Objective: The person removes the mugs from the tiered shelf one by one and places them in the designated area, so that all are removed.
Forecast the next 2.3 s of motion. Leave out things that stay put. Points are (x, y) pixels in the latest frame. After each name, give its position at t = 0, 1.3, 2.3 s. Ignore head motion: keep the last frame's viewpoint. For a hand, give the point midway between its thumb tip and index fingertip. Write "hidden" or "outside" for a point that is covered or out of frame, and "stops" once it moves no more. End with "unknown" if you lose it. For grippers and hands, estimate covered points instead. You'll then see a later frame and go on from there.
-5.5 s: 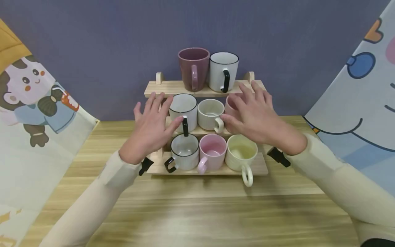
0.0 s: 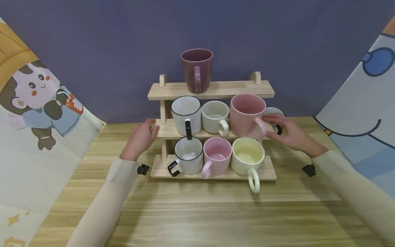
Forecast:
left hand: (157, 122) (152, 94) (203, 51)

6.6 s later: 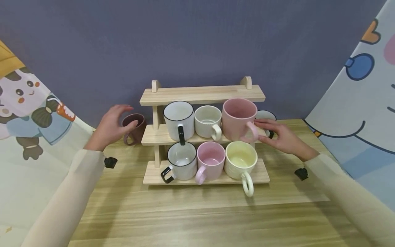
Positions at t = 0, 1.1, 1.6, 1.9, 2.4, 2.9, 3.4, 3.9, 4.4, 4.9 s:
white mug with black rim and handle: (179, 120) (179, 120) (179, 120) (180, 120) (180, 120) (173, 117) (149, 121) (119, 130) (113, 148) (123, 153)
left hand: (135, 116) (183, 110) (183, 110) (183, 110) (183, 111) (175, 109) (149, 111) (119, 121) (113, 140) (121, 147)

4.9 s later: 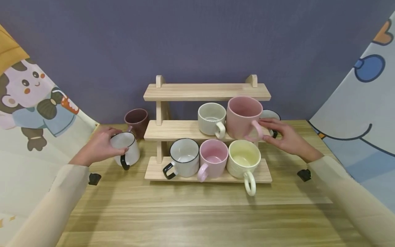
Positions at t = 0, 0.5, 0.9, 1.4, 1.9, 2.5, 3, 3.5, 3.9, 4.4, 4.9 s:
white mug with black rim and handle: (126, 148) (131, 151) (132, 148) (130, 146) (129, 144) (129, 143) (133, 145) stops
left hand: (124, 142) (130, 144) (126, 143) (125, 140) (124, 137) (123, 136) (139, 124) (179, 106) (208, 105) (216, 113) (214, 113)

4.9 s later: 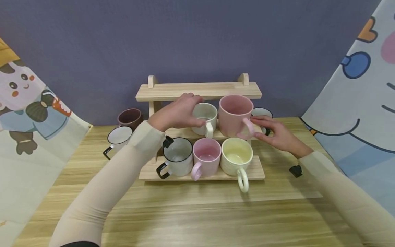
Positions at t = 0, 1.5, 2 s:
small off-white mug: (205, 119) (195, 119) (165, 117)
left hand: (206, 112) (197, 114) (167, 111)

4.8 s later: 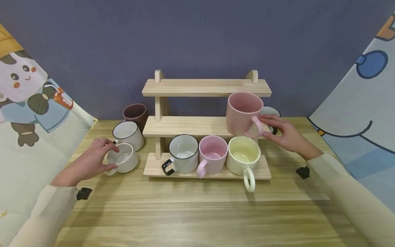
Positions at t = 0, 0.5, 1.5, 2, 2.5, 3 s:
large dusty pink mug: (244, 114) (244, 114) (244, 114) (243, 114) (244, 114) (282, 123)
left hand: (116, 161) (130, 148) (154, 127) stops
right hand: (263, 127) (263, 126) (269, 118) (249, 101) (242, 104) (285, 115)

